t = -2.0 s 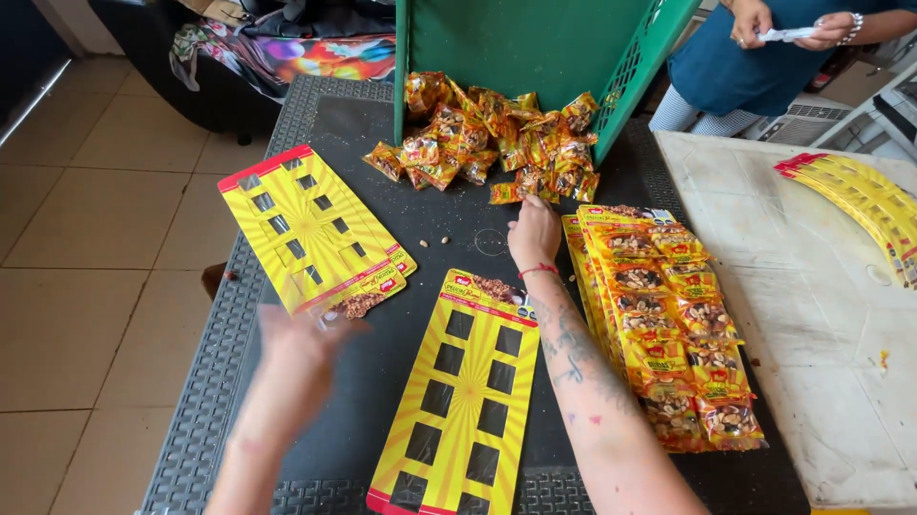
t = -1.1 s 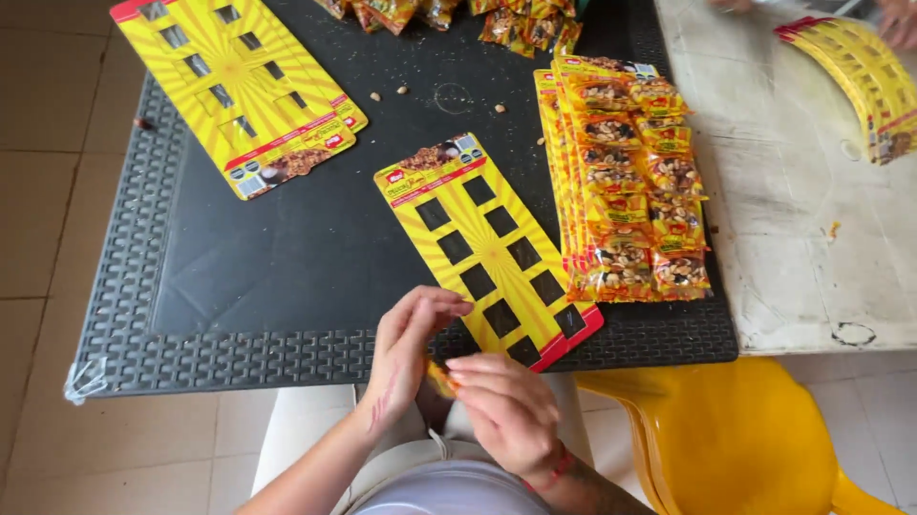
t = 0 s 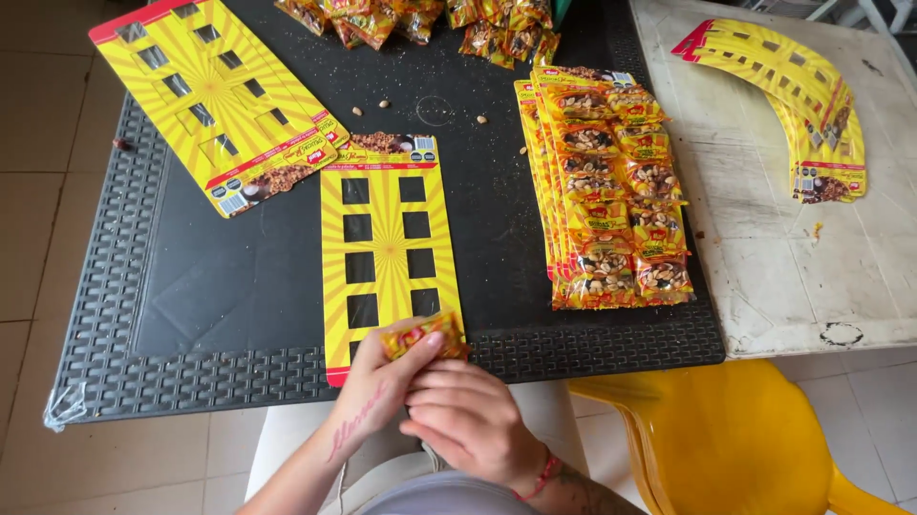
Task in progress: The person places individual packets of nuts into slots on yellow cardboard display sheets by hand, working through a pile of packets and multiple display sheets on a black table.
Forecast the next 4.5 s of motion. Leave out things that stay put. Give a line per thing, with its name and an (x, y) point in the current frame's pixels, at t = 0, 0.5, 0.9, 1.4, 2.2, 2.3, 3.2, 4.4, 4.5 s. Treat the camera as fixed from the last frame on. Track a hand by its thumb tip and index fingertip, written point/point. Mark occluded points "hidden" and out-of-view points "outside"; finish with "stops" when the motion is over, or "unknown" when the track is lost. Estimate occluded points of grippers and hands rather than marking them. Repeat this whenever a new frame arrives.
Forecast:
orange nut packet: (427, 340) (425, 417) (424, 399) (432, 367) (425, 343) stops
orange nut packet: hidden hidden hidden hidden (348, 22) (347, 14) (437, 334) (408, 281) (408, 281)
left hand: (440, 336)/(437, 355) (426, 403)/(418, 409) (411, 375)/(415, 377) (407, 334)/(403, 310) (414, 88)/(375, 40) (405, 71)/(369, 29) (444, 339)/(434, 315) (419, 229)/(414, 199) (419, 226)/(413, 199)
right hand: (400, 423)/(408, 411) (436, 393)/(443, 400) (447, 367)/(451, 372) (442, 322)/(445, 322) (435, 360)/(441, 335) (461, 356)/(461, 328) (429, 332)/(435, 314) (476, 67)/(482, 58) (465, 80)/(477, 68)

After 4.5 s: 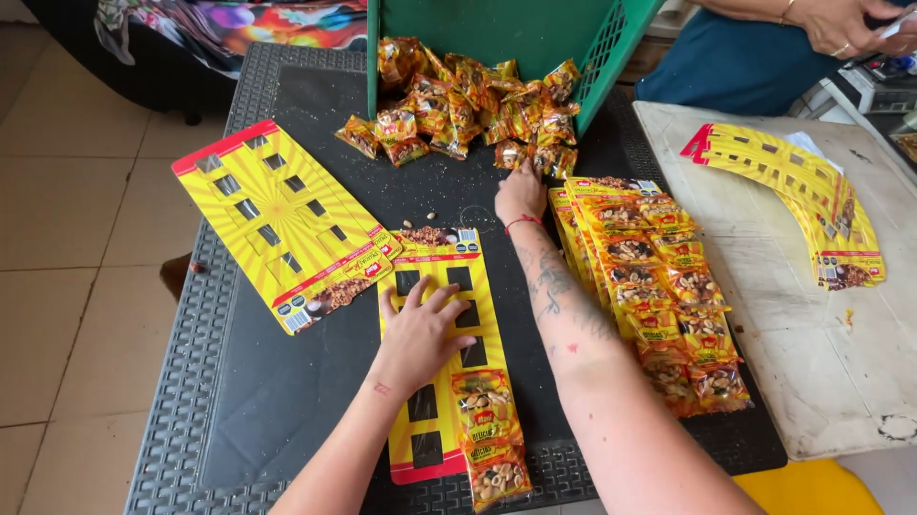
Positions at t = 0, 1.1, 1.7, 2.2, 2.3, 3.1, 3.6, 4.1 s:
yellow cardboard display sheet: (441, 353) (441, 353) (441, 353) (441, 353) (441, 353) (424, 343) (431, 358) (431, 358)
orange nut packet: (550, 162) (471, 304) (484, 361) (480, 353) (477, 353) (479, 376) stops
orange nut packet: (513, 154) (532, 212) (532, 212) (532, 212) (532, 212) (532, 207) (447, 303) (464, 283)
left hand: (474, 335)/(466, 307) (450, 296)/(438, 287) (461, 337)/(456, 309) (441, 318)/(441, 310) (443, 317)/(441, 311) (459, 329)/(462, 329) (430, 272)/(443, 270) (435, 284)/(435, 293)
right hand: (501, 187)/(511, 176) (490, 306)/(500, 289) (484, 333)/(486, 321) (481, 325)/(485, 314) (481, 325)/(485, 313) (509, 238)/(514, 220) (452, 301)/(472, 295) (491, 269)/(499, 268)

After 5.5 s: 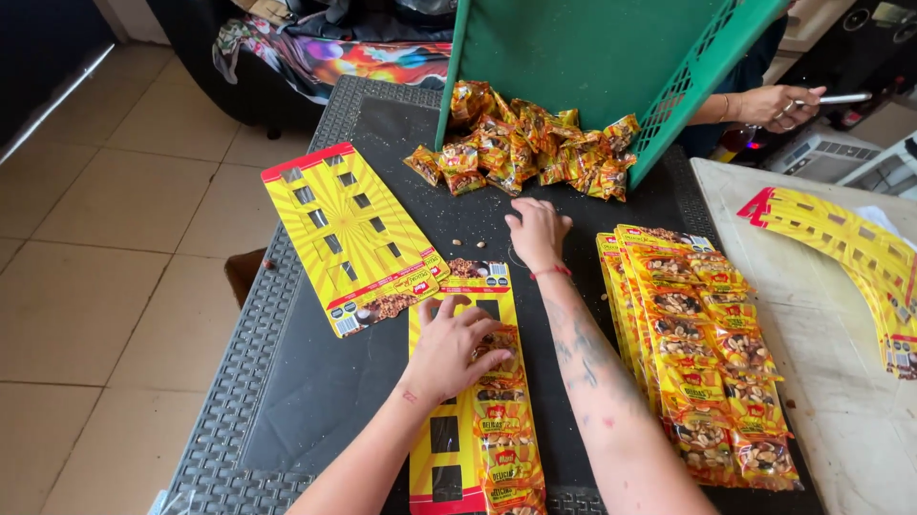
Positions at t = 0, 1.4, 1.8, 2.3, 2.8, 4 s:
orange nut packet: hidden (535, 321) (538, 337) (544, 302) (491, 317) (483, 304)
orange nut packet: hidden (505, 318) (503, 341) (386, 282) (374, 279) (375, 275)
left hand: (512, 352)/(496, 330) (503, 338)/(499, 284) (485, 322)/(506, 309) (420, 293)/(380, 238) (472, 304)/(474, 304) (398, 302)/(374, 260)
right hand: (509, 216)/(510, 208) (520, 315)/(524, 302) (528, 342)/(528, 323) (553, 305)/(561, 290) (503, 335)/(510, 319) (430, 334)/(466, 284)

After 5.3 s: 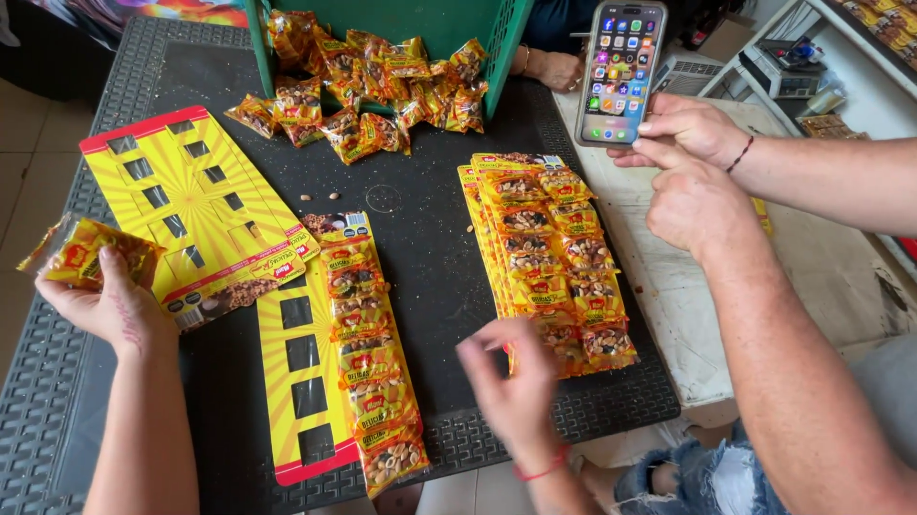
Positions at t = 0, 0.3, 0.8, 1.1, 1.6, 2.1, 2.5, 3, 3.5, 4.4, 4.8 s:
yellow cardboard display sheet: (322, 348) (322, 348) (322, 348) (322, 348) (322, 348) (322, 348) (322, 348) (377, 330) (368, 329) stops
stack of yellow display sheets: (196, 215) (196, 215) (196, 215) (196, 215) (196, 215) (196, 215) (196, 215) (160, 217) (161, 225) stops
orange nut packet: (95, 255) (106, 250) (106, 251) (98, 246) (356, 359) (327, 498) (319, 481) (354, 452) stops
left hand: (105, 253)/(75, 261) (114, 247)/(84, 252) (117, 249)/(86, 255) (120, 238)/(79, 250) (384, 396)/(355, 334) (305, 476)/(296, 486) (283, 373)/(264, 357) (203, 303)/(185, 285) (410, 490)/(400, 398) (396, 446)/(374, 396) (392, 448)/(377, 398)
right hand: (469, 341)/(479, 342) (565, 197)/(624, 150) (603, 166)/(685, 126) (576, 219)/(602, 194) (389, 362)/(391, 319) (339, 460)/(359, 462) (320, 434)/(330, 401) (371, 410)/(381, 359) (698, 310)/(716, 307) (631, 276)/(646, 244) (834, 314)/(825, 299)

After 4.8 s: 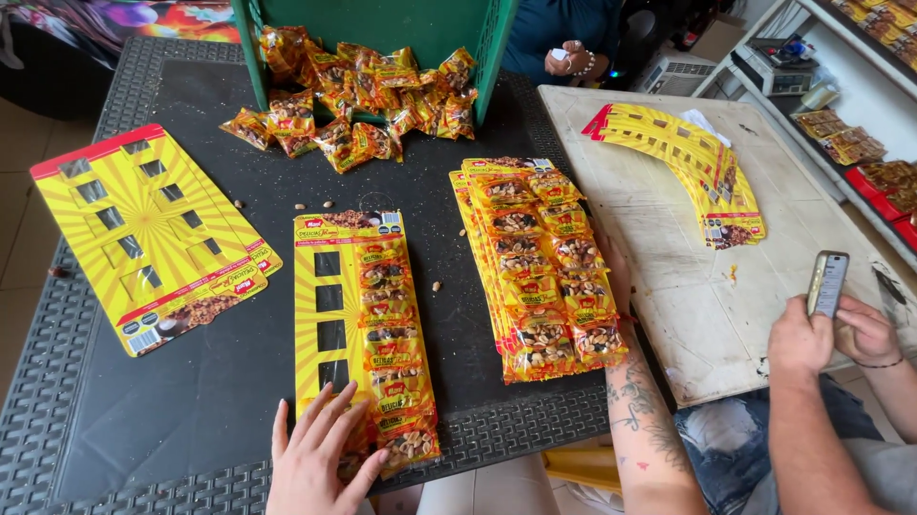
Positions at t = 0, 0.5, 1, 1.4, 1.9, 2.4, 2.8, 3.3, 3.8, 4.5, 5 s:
orange nut packet: (337, 146) (337, 146) (342, 194) (377, 378) (334, 419) (331, 389) (323, 395) stops
orange nut packet: (248, 129) (248, 129) (248, 129) (248, 129) (248, 129) (248, 129) (248, 129) (243, 123) (317, 262) (327, 341) (328, 347)
left hand: (384, 447)/(369, 398) (360, 225)/(345, 201) (332, 185)/(309, 173) (339, 399)/(371, 397) (315, 433)/(305, 387) (323, 357)/(311, 364) (306, 218)/(285, 200) (268, 133)/(259, 139) (329, 280)/(312, 271) (337, 333)/(320, 282) (322, 325)/(314, 289)
right hand: (825, 304)/(816, 289) (818, 304)/(809, 292) (641, 258)/(644, 250) (452, 364)/(427, 345) (372, 380)/(382, 360) (360, 351)/(362, 342) (373, 295)/(384, 294) (379, 289)/(381, 293) (348, 253)/(349, 257) (342, 316)/(339, 289) (351, 311)/(342, 277)

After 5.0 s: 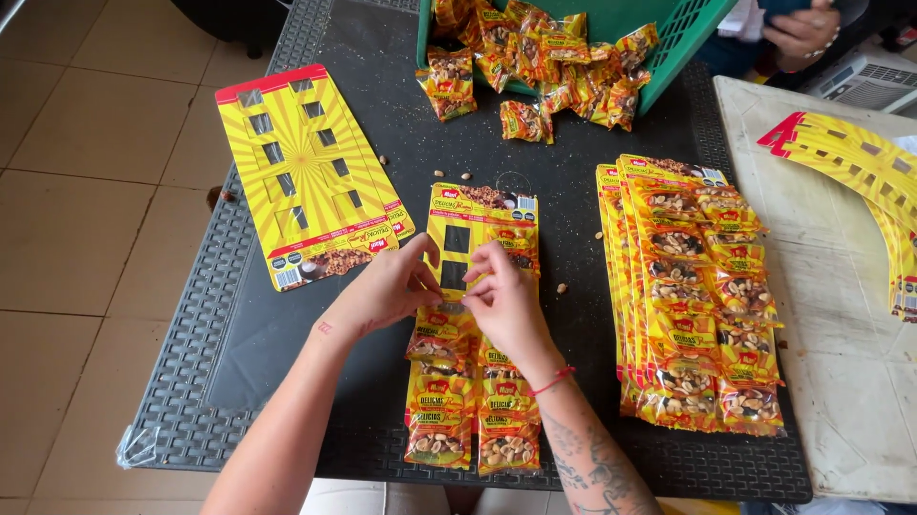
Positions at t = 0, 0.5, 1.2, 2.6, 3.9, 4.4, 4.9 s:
yellow cardboard display sheet: (477, 315) (477, 315) (477, 315) (477, 315) (477, 315) (477, 315) (479, 362)
orange nut packet: (526, 122) (526, 122) (415, 231) (453, 287) (453, 287) hidden hidden
orange nut packet: (449, 76) (449, 76) (449, 76) (449, 76) (469, 229) (449, 253) (450, 295)
left hand: (437, 305)/(437, 267) (460, 323)/(442, 301) (440, 248)/(415, 201) (479, 284)/(460, 257) (415, 221)/(416, 225) (434, 242)/(434, 210) (496, 402)/(479, 333)
right hand: (468, 298)/(469, 262) (484, 227)/(479, 216) (427, 220)/(410, 202) (471, 120)/(461, 105) (475, 207)/(476, 195) (418, 290)/(437, 242) (524, 507)/outside

